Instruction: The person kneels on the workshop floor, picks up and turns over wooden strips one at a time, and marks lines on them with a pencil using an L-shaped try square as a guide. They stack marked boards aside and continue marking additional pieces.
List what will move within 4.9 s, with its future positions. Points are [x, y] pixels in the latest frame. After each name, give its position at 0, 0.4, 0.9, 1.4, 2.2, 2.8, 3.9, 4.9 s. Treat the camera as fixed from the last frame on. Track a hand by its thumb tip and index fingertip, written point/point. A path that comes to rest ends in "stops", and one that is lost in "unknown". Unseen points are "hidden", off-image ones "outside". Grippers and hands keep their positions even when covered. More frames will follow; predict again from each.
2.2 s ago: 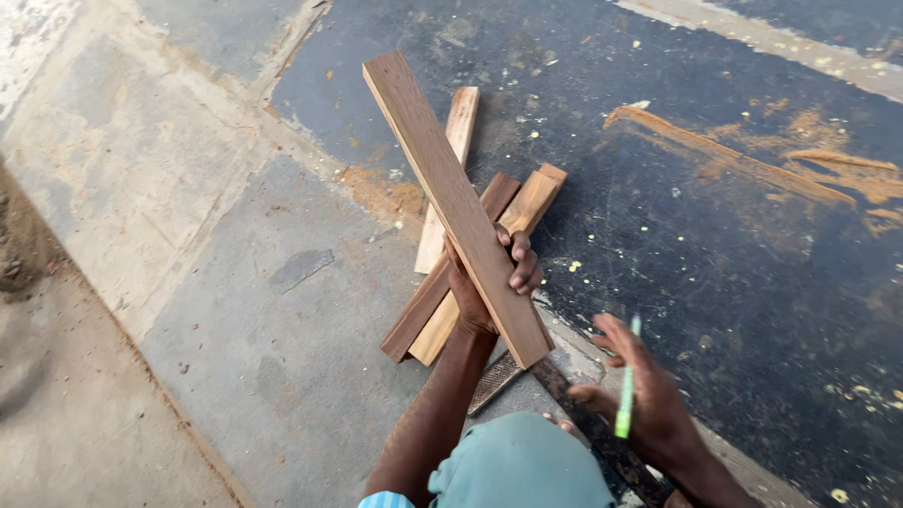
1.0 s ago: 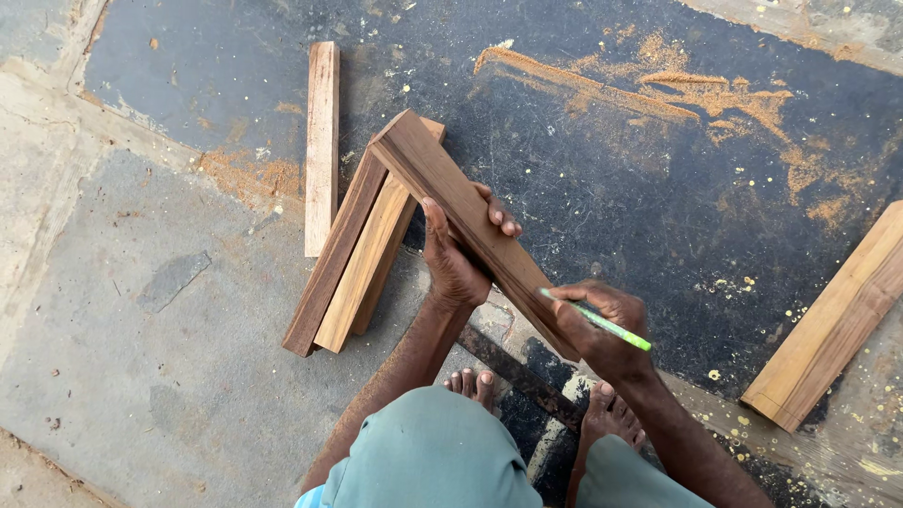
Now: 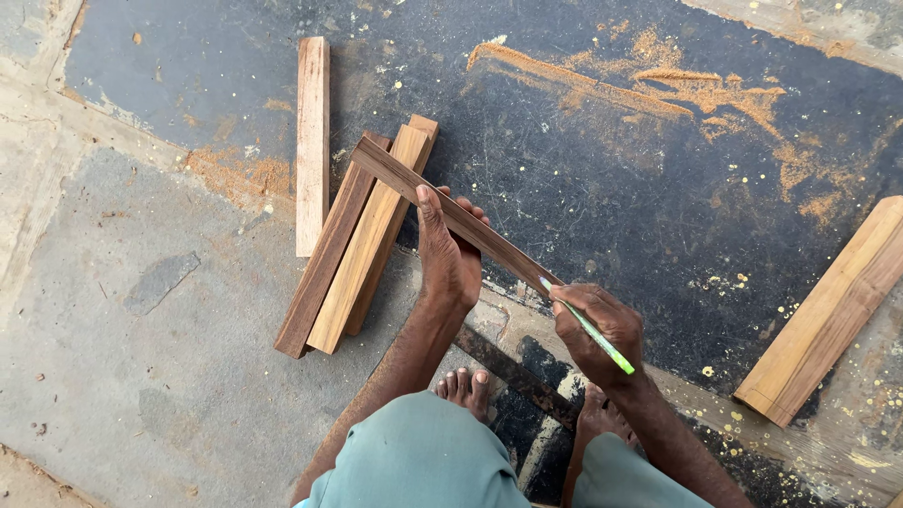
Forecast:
brown wooden strip: [461, 223] [300, 221] [335, 253] stops
pale wooden strip: [312, 147] [312, 147] [306, 132] [276, 104] [525, 202] [505, 231] [486, 254] [427, 264]
green pencil: [587, 326] [622, 332] [644, 340] [631, 328] [612, 321] [580, 285] [571, 290] [784, 348]
left hand: [424, 195]/[449, 193] [325, 146]/[295, 153] [330, 171]/[287, 153] [273, 174]/[310, 161] [456, 168]/[510, 168] [445, 223]/[510, 212] [439, 220]/[500, 253] [446, 250]/[420, 249]
right hand: [559, 307]/[557, 292] [591, 315]/[589, 297] [618, 321]/[614, 313] [604, 305]/[596, 298] [595, 324]/[555, 299] [549, 277]/[546, 261] [541, 285]/[529, 270] [756, 318]/[802, 318]

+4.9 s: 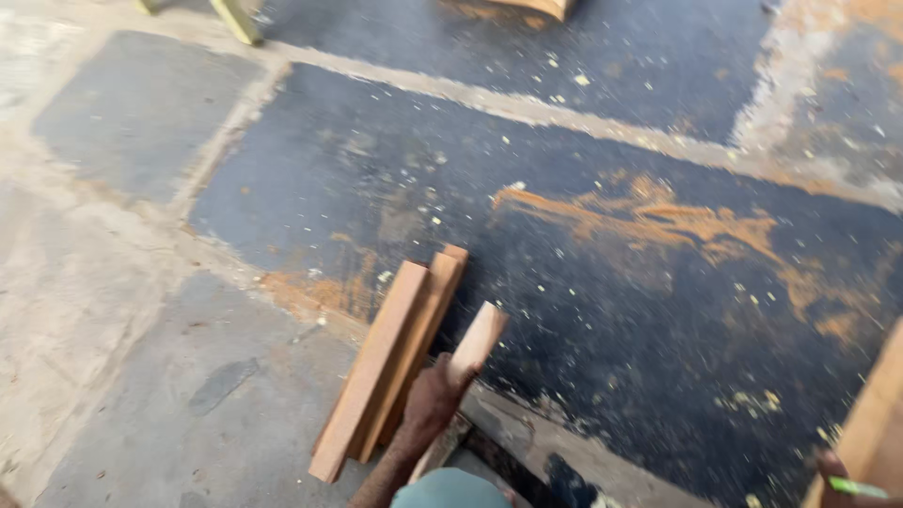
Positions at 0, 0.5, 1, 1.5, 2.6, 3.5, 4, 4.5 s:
pale wooden strip: [454, 381] [421, 416] [487, 452] [615, 418] [616, 384] [611, 383] stops
wide two-tone wooden board: [872, 423] [891, 437] [622, 365] [620, 353] stops
metal try square: [497, 454] [497, 454] [497, 454] [497, 454] [497, 454] [497, 454] [497, 454] [475, 400]
green pencil: [858, 488] outside [669, 377] [759, 472] [757, 443] [750, 447] [834, 500] outside
left hand: [474, 367]/[451, 366] [434, 408]/[407, 410] [541, 453]/[517, 433] [564, 423]/[548, 382] [507, 370]/[496, 333] [502, 372]/[491, 337] [461, 411]/[437, 382] [407, 421]/[379, 398]
right hand: [815, 450]/[870, 450] [811, 491]/[890, 481] [669, 408]/[650, 355] [713, 470]/[750, 432] [710, 432]/[760, 406] [710, 434]/[757, 412] [814, 471]/[822, 446] [859, 506]/outside

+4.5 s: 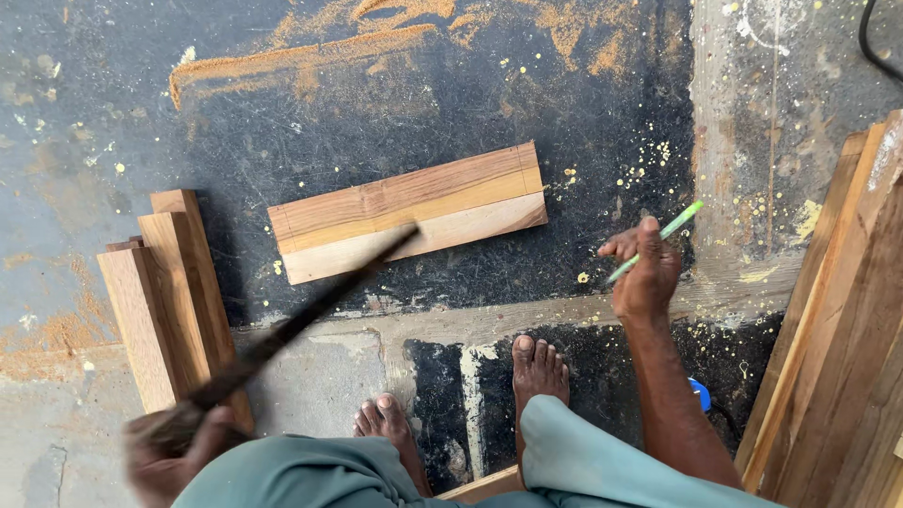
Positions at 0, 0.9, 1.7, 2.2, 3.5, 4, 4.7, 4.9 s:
metal try square: [261, 353] [499, 172] [504, 169] [505, 168] [509, 161] [268, 211] [290, 205] [346, 187]
green pencil: [653, 243] [551, 235] [556, 237] [553, 223] [593, 163] [505, 217] [502, 158] [505, 157]
left hand: [224, 399]/[175, 400] [472, 290]/[512, 233] [470, 293]/[513, 234] [470, 293]/[512, 233] [475, 281]/[512, 229] [273, 301]/[281, 279] [280, 297]/[297, 279] [353, 276]/[354, 264]
right hand: [653, 220]/[629, 242] [519, 247]/[512, 246] [524, 242]/[516, 243] [551, 238]/[542, 240] [579, 168]/[574, 169] [507, 245]/[498, 175] [512, 204]/[485, 137] [523, 210]/[489, 136]

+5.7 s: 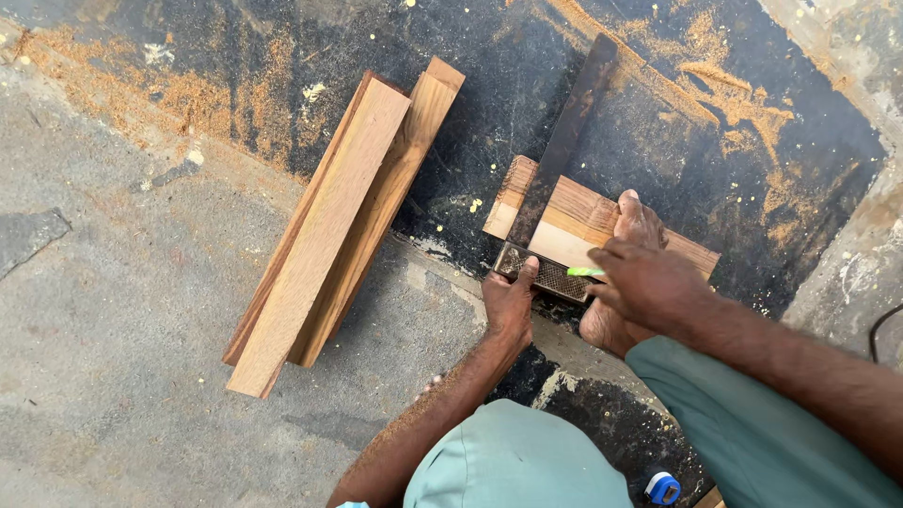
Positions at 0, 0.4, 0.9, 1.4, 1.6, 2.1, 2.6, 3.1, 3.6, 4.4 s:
metal try square: [543, 183] [537, 188] [536, 189] [536, 190] [536, 191] [536, 191] [536, 190] [537, 188] [543, 176] [549, 164]
green pencil: [588, 272] [545, 267] [548, 274] [547, 275] [547, 276] [547, 276] [548, 275] [561, 257] [528, 201] [521, 205]
right hand: [589, 291]/[592, 251] [545, 300]/[550, 254] [545, 302]/[549, 262] [546, 302]/[549, 262] [546, 302]/[549, 262] [545, 302]/[548, 262] [546, 301]/[550, 261] [555, 264]/[563, 252] [524, 198]/[526, 201] [514, 209]/[516, 208]

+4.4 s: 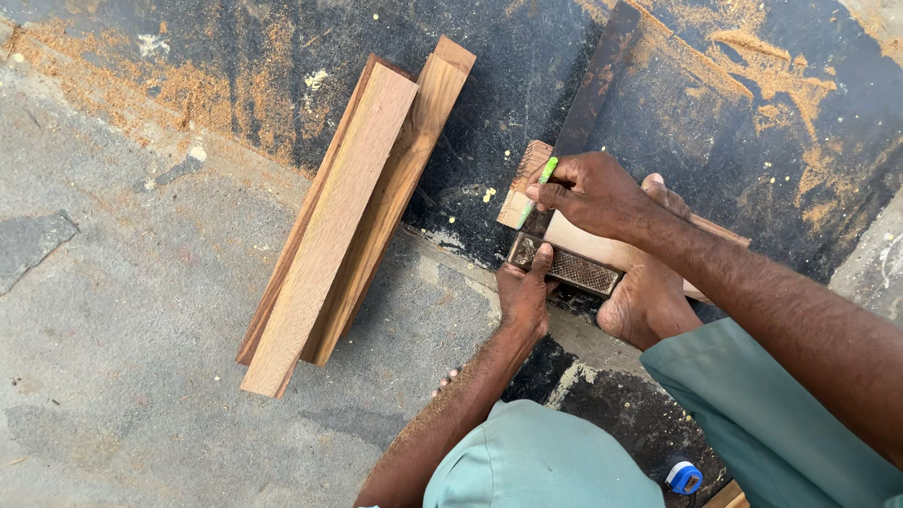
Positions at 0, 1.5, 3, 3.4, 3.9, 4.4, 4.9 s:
pale wooden strip: [604, 247] [664, 275] [579, 271] [541, 256] [550, 241] [561, 267] [584, 273]
metal try square: [567, 147] [500, 384] [500, 384] [485, 375] [619, 340] [598, 259] [619, 287]
green pencil: [538, 192] [676, 294] hidden [484, 401] [612, 400] [584, 307] [600, 332]
left hand: [548, 249]/[547, 248] [495, 209]/[472, 191] [511, 258]/[539, 231] [488, 253]/[505, 218] [504, 253]/[503, 219] [537, 262]/[533, 219] [583, 269]/[615, 231]
right hand: [530, 197]/[532, 195] [652, 293]/[679, 275] [738, 498]/[776, 495] [487, 411]/[498, 381] [591, 395]/[607, 381] [571, 314]/[588, 299] [577, 329]/[586, 321]

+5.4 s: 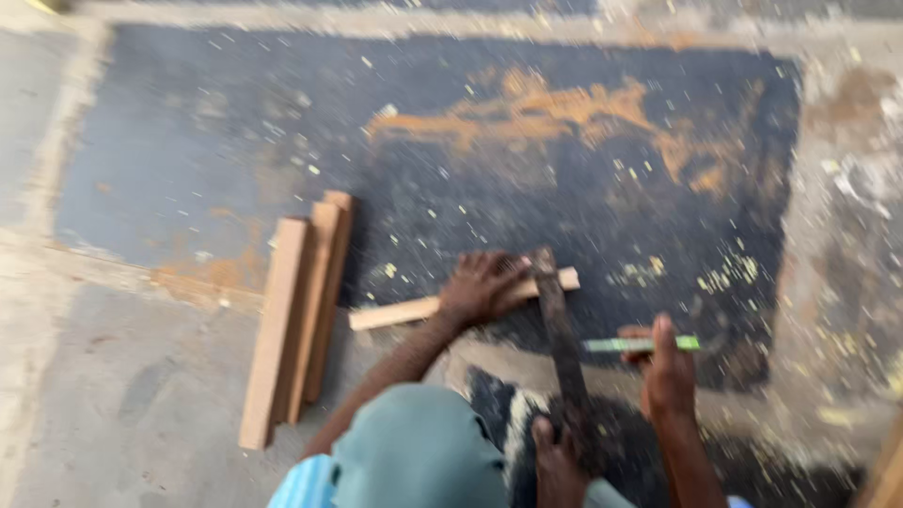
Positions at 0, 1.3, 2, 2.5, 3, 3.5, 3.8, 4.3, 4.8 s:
pale wooden strip: [464, 301] [473, 292] [455, 289] [455, 289] [455, 289] [455, 289] [458, 299] [456, 293] [438, 294]
metal try square: [557, 322] [493, 343] [542, 331] [542, 324] [547, 322] [551, 324] [538, 317] [545, 310] [533, 292]
green pencil: [642, 344] [604, 302] [614, 337] [601, 345] [600, 349] [600, 375] [596, 330] [595, 315] [585, 316]
left hand: [524, 299]/[531, 260] [450, 275]/[458, 266] [513, 263]/[523, 254] [516, 331]/[539, 293] [508, 327]/[544, 299] [505, 330]/[550, 299] [509, 310]/[527, 276] [521, 330]/[539, 277] [511, 321]/[526, 276]
right hand: [664, 321]/[626, 333] [578, 300]/[586, 289] [603, 321]/[599, 308] [582, 328]/[583, 313] [580, 333]/[581, 318] [585, 357]/[583, 342] [576, 328]/[579, 307] [570, 303]/[584, 289] [567, 300]/[567, 288]

